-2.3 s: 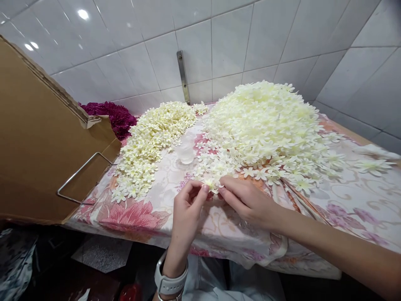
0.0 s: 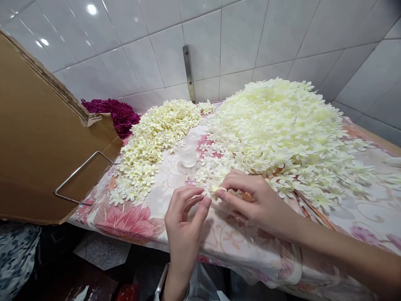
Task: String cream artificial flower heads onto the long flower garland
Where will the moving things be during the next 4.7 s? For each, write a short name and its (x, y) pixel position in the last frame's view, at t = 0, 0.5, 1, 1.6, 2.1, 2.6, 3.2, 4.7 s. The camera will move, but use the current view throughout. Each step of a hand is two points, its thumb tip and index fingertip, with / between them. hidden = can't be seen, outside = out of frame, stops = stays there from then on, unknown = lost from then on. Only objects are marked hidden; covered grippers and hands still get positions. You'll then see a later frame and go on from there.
cream artificial flower head: (214, 191) (214, 199) (212, 197) (213, 197) (220, 207) (215, 196) (163, 185) hidden
left hand: (208, 198)/(205, 192) (210, 202)/(215, 203) (208, 199)/(208, 203) (210, 200)/(213, 201) (221, 212)/(225, 202) (209, 199)/(212, 200) (167, 192)/(169, 191) (209, 198)/(208, 194)
right hand: (216, 193)/(223, 206) (214, 200)/(224, 213) (219, 203)/(210, 195) (218, 199)/(215, 200) (216, 198)/(241, 215) (217, 200)/(226, 212) (225, 190)/(229, 203) (218, 194)/(226, 203)

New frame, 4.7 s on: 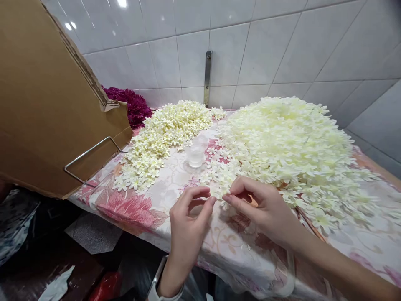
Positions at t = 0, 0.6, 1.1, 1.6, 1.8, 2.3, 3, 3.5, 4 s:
left hand: (213, 199)/(213, 195) (215, 201)/(220, 201) (218, 202)/(219, 199) (215, 201)/(216, 198) (215, 201)/(215, 197) (220, 208)/(221, 207) (208, 198)/(209, 200) (214, 200)/(211, 188) (217, 201)/(215, 201)
right hand: (224, 196)/(230, 206) (221, 201)/(220, 209) (219, 203)/(221, 204) (220, 205)/(217, 205) (221, 202)/(216, 206) (224, 204)/(226, 209) (236, 186)/(241, 194) (225, 192)/(225, 196) (224, 198)/(225, 200)

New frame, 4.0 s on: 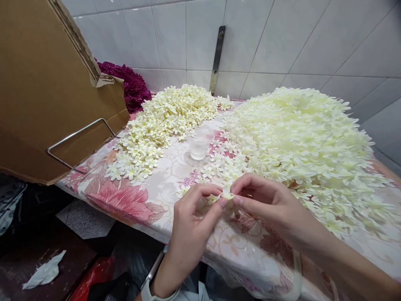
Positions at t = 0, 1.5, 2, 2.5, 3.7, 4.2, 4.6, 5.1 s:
left hand: (223, 200)/(222, 199) (211, 175)/(220, 162) (204, 200)/(208, 190) (221, 200)/(223, 200) (205, 160)/(211, 160) (187, 195)/(190, 194) (203, 203)/(208, 198) (207, 202)/(211, 199)
right hand: (233, 197)/(233, 199) (250, 173)/(248, 162) (225, 197)/(222, 204) (228, 198)/(230, 207) (263, 154)/(252, 154) (212, 193)/(209, 198) (214, 199)/(210, 208) (215, 202)/(231, 213)

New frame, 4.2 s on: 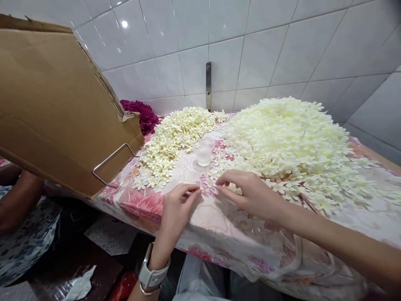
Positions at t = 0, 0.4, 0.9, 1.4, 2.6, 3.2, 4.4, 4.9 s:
left hand: (200, 192)/(203, 192) (214, 195)/(217, 191) (217, 195)/(220, 192) (213, 192)/(214, 191) (215, 182)/(217, 179) (220, 187)/(223, 183) (227, 190)/(227, 186) (224, 192)/(221, 185)
right hand: (219, 187)/(218, 192) (221, 190)/(219, 198) (222, 192)/(235, 199) (227, 183)/(227, 191) (235, 173)/(236, 179) (229, 183)/(227, 189) (228, 187)/(238, 192) (226, 193)/(232, 197)

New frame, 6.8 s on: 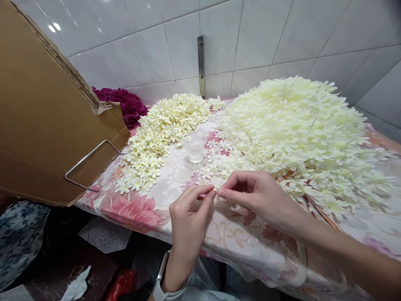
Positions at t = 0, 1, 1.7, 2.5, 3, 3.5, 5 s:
cream artificial flower head: hidden hidden hidden hidden (154, 156) (179, 173) (214, 168)
left hand: (213, 193)/(216, 190) (201, 180)/(210, 171) (168, 178)/(171, 172) (158, 160)/(162, 166) (155, 158)/(158, 155) (182, 176)/(179, 172) (178, 182)/(176, 172)
right hand: (215, 193)/(224, 198) (260, 145)/(259, 143) (246, 166)/(242, 169) (211, 131)/(205, 140) (184, 149)/(184, 150) (182, 169)/(182, 174) (214, 169)/(208, 165)

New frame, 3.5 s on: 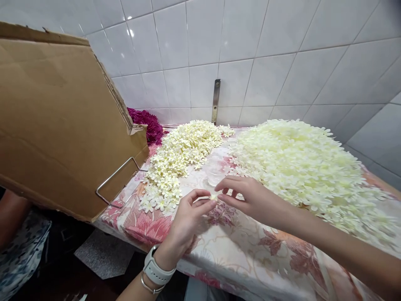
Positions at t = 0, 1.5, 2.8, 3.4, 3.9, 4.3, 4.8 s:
cream artificial flower head: (214, 197) (240, 194) (240, 192) (238, 200) (232, 207) (239, 198) (234, 198)
left hand: (220, 201)/(211, 196) (210, 205)/(205, 195) (212, 205)/(207, 196) (226, 205)/(230, 207) (231, 202)/(234, 205) (226, 206)/(225, 199) (232, 203)/(233, 204)
right hand: (218, 194)/(215, 198) (241, 196)/(233, 190) (242, 194)/(229, 185) (235, 201)/(227, 200) (238, 209)/(223, 201) (240, 200)/(241, 212) (236, 200)/(234, 209)

